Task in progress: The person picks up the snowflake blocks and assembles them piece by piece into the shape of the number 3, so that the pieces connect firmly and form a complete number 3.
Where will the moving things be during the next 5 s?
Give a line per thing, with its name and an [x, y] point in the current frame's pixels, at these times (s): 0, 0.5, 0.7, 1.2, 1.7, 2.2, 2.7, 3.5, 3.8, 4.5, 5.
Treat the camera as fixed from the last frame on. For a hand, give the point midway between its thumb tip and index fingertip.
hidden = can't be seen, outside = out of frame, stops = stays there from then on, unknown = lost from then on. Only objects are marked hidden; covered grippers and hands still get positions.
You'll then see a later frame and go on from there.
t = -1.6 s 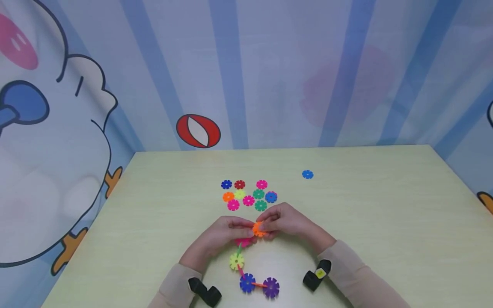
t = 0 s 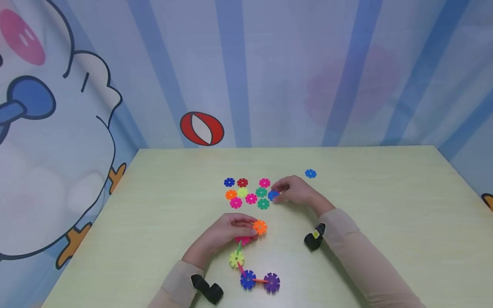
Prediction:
light blue snowflake block: [273, 196] [273, 195] [274, 196] [277, 196] [277, 212] [272, 227] [271, 228] [270, 228] stops
right hand: [270, 191] [269, 191] [270, 191] [274, 191] [275, 205] [272, 220] [272, 225] [269, 224] stops

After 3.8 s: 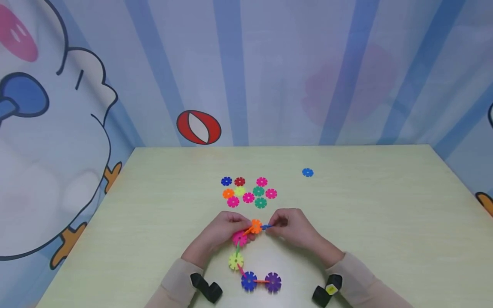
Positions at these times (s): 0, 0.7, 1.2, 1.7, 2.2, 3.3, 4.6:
multicolored snowflake block chain: [236, 261] [235, 262] [238, 262] [247, 270] [249, 276] stops
right hand: [266, 224] [265, 225] [264, 226] [265, 222] [259, 223] [268, 189] [270, 189]

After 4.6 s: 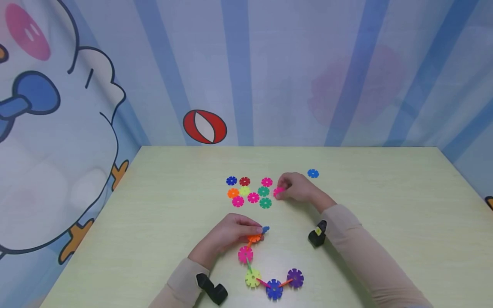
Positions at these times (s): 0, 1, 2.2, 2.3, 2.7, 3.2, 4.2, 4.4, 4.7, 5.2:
pink snowflake block: [278, 192] [276, 219] [272, 226] stops
right hand: [275, 190] [273, 210] [269, 217] [269, 218] [268, 219] [267, 218] [273, 197] [269, 194] [263, 196] [263, 198]

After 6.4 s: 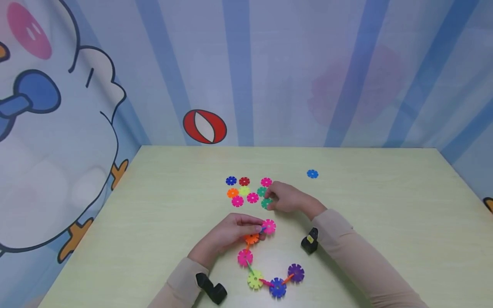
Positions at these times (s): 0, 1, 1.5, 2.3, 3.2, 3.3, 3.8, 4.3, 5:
green snowflake block: [267, 204] [269, 202] [273, 205] [280, 218] [279, 220] stops
right hand: [264, 200] [265, 199] [272, 198] [277, 212] [278, 216] [278, 217] [277, 218] stops

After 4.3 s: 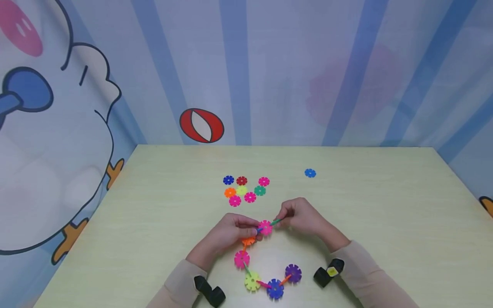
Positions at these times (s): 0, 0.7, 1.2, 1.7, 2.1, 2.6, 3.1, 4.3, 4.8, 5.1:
multicolored snowflake block chain: [253, 281] [251, 280] [251, 277] [251, 276] [252, 276] [248, 275] [235, 263] [222, 233] [219, 229] [219, 228]
pink snowflake block: [265, 228] [266, 228] [267, 226] [266, 226] [267, 227] [271, 230] [272, 231] [268, 239] [264, 238] [264, 237]
green snowflake block: [276, 222] [276, 222] [276, 221] [275, 221] [276, 222] [280, 226] [283, 231] [276, 249] [271, 248] [271, 246]
left hand: [258, 222] [260, 222] [256, 218] [237, 232] [238, 250] [239, 242] [235, 231] [239, 212] [236, 209] [234, 203]
right hand: [274, 219] [273, 221] [274, 218] [274, 217] [276, 218] [279, 221] [281, 221] [264, 176] stops

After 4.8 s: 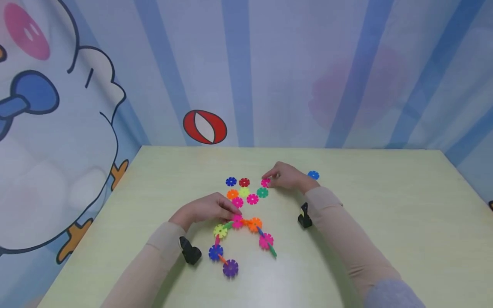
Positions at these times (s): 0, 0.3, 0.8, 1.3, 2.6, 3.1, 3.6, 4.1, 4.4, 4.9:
multicolored snowflake block chain: [220, 231] [220, 230] [220, 230] [220, 230] [221, 228] [225, 220] stops
pink snowflake block: [266, 182] [270, 182] [276, 189] [276, 207] [275, 232] [275, 235] stops
left hand: [238, 211] [236, 205] [233, 201] [258, 230] [261, 238] stops
right hand: [264, 180] [267, 180] [275, 184] [275, 201] [273, 226] [275, 231] stops

